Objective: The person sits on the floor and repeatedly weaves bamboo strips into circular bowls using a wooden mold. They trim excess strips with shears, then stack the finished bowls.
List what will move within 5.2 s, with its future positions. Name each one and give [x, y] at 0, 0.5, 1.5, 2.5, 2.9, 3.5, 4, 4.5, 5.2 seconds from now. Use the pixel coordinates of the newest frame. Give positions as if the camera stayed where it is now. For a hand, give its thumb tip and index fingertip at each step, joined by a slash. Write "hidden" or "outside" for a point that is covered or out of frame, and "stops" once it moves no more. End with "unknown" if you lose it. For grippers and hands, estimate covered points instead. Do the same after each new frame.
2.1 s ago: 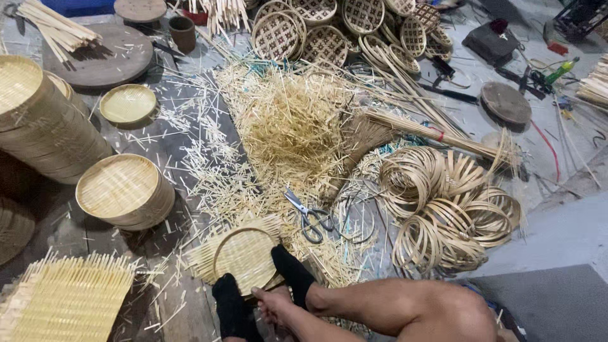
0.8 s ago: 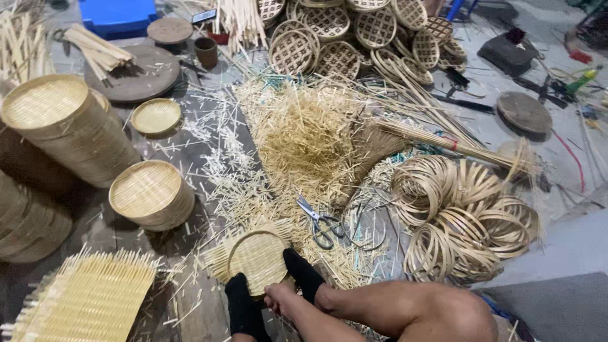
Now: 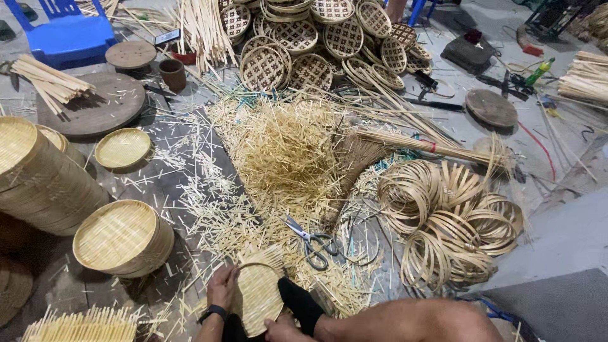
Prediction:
large metal shears: [311, 241] [311, 241] [311, 241] [311, 241] [298, 252] [304, 254] [282, 284] [286, 279] [278, 279]
round wooden mold: hidden hidden hidden hidden [236, 299] [239, 298] [247, 307] [249, 310] [253, 311]
woven bamboo bowl with rim: [257, 294] [253, 294] [252, 333] [237, 313] [265, 303] hidden hidden hidden hidden
left hand: [236, 270]/[235, 266] [234, 266]/[234, 265] [230, 297]/[230, 300] [227, 296]/[221, 290] [239, 339]/[244, 325] [260, 317]/[233, 290] [271, 315]/[237, 298] [263, 331]/[246, 291] [270, 322]/[242, 294]
right hand: [263, 318]/[267, 328] [261, 321]/[271, 327] [237, 289]/[245, 294] [308, 239]/[311, 232] [315, 274]/[317, 262] [312, 284]/[309, 274] [295, 294]/[302, 276] [299, 283]/[304, 275] [290, 289]/[296, 270]

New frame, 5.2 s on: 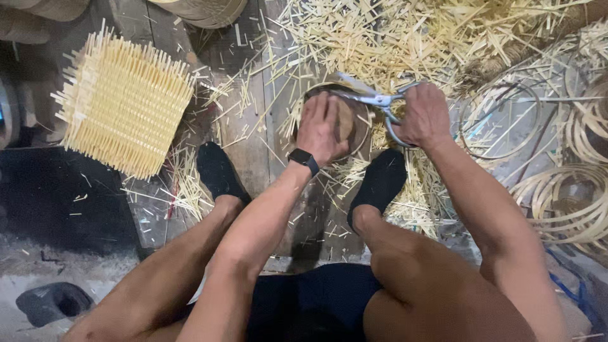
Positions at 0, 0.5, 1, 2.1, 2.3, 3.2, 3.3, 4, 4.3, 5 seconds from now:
large metal shears: [382, 102] [378, 105] [380, 103] [371, 100] [383, 102] [438, 76] stops
round wooden mold: [333, 121] [327, 119] [325, 121] [320, 120] [320, 120] [333, 131] [337, 132] [339, 137] [341, 134] [333, 120]
left hand: [345, 142]/[329, 96] [339, 145]/[327, 95] [337, 151]/[330, 99] [338, 148]/[327, 97] [332, 152]/[332, 102] [326, 97]/[315, 88] [327, 97]/[324, 94] [307, 123]/[304, 119] [307, 125]/[301, 122] [314, 146]/[313, 152]
right hand: [388, 119]/[411, 101] [386, 123]/[413, 106] [393, 119]/[410, 110] [385, 114]/[404, 98] [395, 110]/[410, 98] [382, 121]/[387, 114] [369, 122]/[374, 117] [369, 136]/[374, 134] [371, 134]/[377, 133] [358, 139]/[365, 139]

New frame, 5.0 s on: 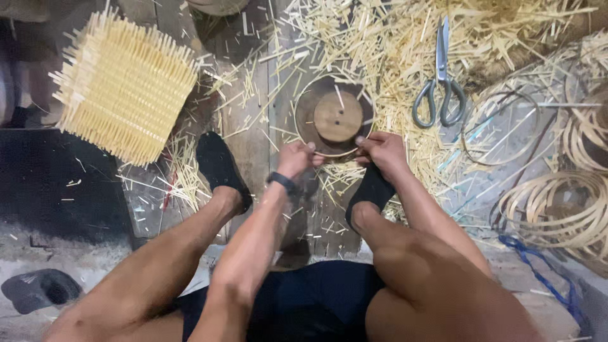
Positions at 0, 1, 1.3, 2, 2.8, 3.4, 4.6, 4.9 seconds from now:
round wooden mold: [333, 115] [405, 124] [403, 129] [406, 131] [347, 96] [328, 101] hidden hidden
woven bamboo bowl with rim: [333, 117] [298, 110] [291, 106] outside hidden hidden hidden hidden
square woven bamboo mat: [127, 87] [127, 87] [127, 87] [127, 87] [114, 86] [171, 64] [329, 106] [320, 111]
bamboo strip hoop: [501, 128] [501, 128] [501, 128] [501, 128] [501, 128] [501, 128] [501, 128] [509, 114]
left hand: [312, 141]/[311, 147] [268, 90]/[263, 90] [328, 133]/[322, 115] outside [175, 116]/[156, 108] [215, 130]/[208, 109] [286, 118]/[284, 108] [262, 105]/[231, 90]
right hand: [358, 136]/[365, 136] [422, 122]/[416, 114] [419, 126]/[412, 120] [422, 127]/[408, 125] [406, 100]/[377, 105] [377, 108]/[368, 108] [377, 106]/[390, 98] [474, 138]/[484, 133]

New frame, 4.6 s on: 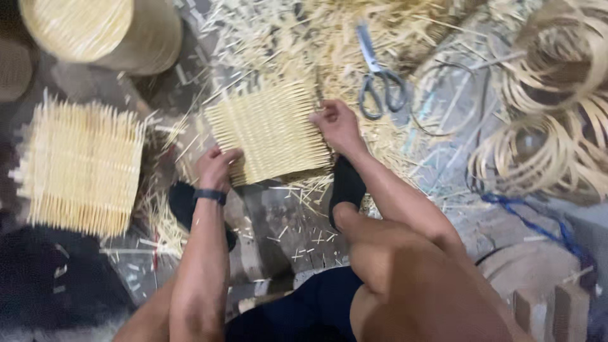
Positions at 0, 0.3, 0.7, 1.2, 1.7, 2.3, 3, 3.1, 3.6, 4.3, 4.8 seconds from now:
bamboo strip hoop: [445, 99] [433, 88] [338, 57] [338, 153] [319, 173] [269, 128] [279, 124] [278, 124] [278, 126] [279, 125] [286, 127]
left hand: [238, 154]/[235, 146] [211, 149]/[179, 145] [290, 122]/[285, 100] [236, 143]/[245, 124] [184, 129]/[223, 167] [176, 128]/[192, 140] [229, 141]/[223, 134] [231, 144]/[224, 138] [235, 144]/[229, 141] [235, 147]/[230, 145] [260, 97]/[259, 94]
right hand: [314, 118]/[323, 107] [409, 118]/[416, 111] [359, 119]/[359, 112] [238, 164]/[236, 148] [227, 169]/[218, 165] [265, 97]/[280, 121] [302, 121]/[304, 111] [303, 119]/[304, 109] [305, 119]/[306, 114] [305, 119]/[307, 113] [284, 171]/[287, 182]

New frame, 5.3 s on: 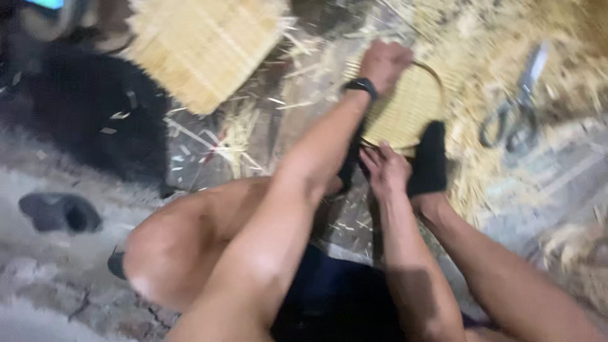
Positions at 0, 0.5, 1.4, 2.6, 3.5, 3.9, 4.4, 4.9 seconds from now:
large metal shears: [521, 103] [521, 103] [521, 103] [521, 103] [508, 109] [509, 116] [490, 155] [466, 140]
square woven bamboo mat: [401, 105] [404, 114] [395, 128] [390, 119] hidden hidden hidden hidden
bamboo strip hoop: [402, 105] [401, 115] [394, 128] [389, 120] hidden hidden hidden hidden
left hand: [408, 56]/[408, 57] [410, 66]/[409, 67] [406, 79]/[403, 80] [371, 92]/[359, 86] [377, 160]/[384, 151] [409, 156]/[408, 104] [384, 150]/[407, 106] [413, 151]/[403, 99]
right hand: [383, 143]/[380, 142] [380, 152]/[378, 160] [419, 77]/[420, 88] [414, 65]/[415, 58] [477, 148]/[498, 144] [479, 147]/[508, 139] [469, 162]/[487, 171] [460, 160]/[479, 159]

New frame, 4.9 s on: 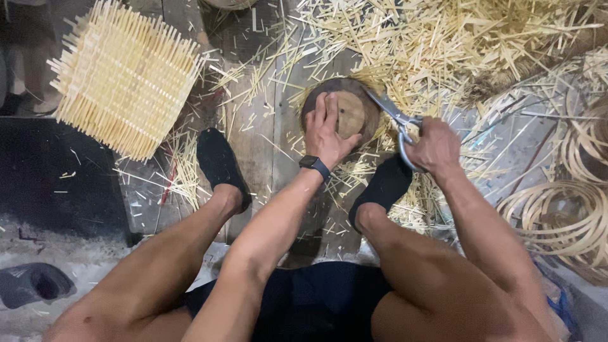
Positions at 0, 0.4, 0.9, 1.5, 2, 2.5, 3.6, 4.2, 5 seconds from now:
large metal shears: [399, 121] [401, 110] [393, 108] [394, 107] [388, 106] [382, 104] [388, 107] [378, 101] [418, 85]
round wooden mold: [341, 115] [341, 119] [337, 120] [335, 122] stops
left hand: [356, 139]/[332, 94] [349, 146]/[342, 94] [346, 147]/[336, 96] [345, 152]/[346, 95] [351, 150]/[338, 96] [347, 161]/[352, 108] [347, 146]/[323, 99] [335, 158]/[349, 107] [343, 151]/[333, 98]
right hand: [404, 138]/[423, 132] [412, 125]/[429, 118] [410, 122]/[425, 114] [406, 121]/[427, 113] [399, 125]/[419, 108] [400, 121]/[416, 108] [400, 114]/[416, 109] [387, 115]/[409, 98] [417, 108]/[438, 106]

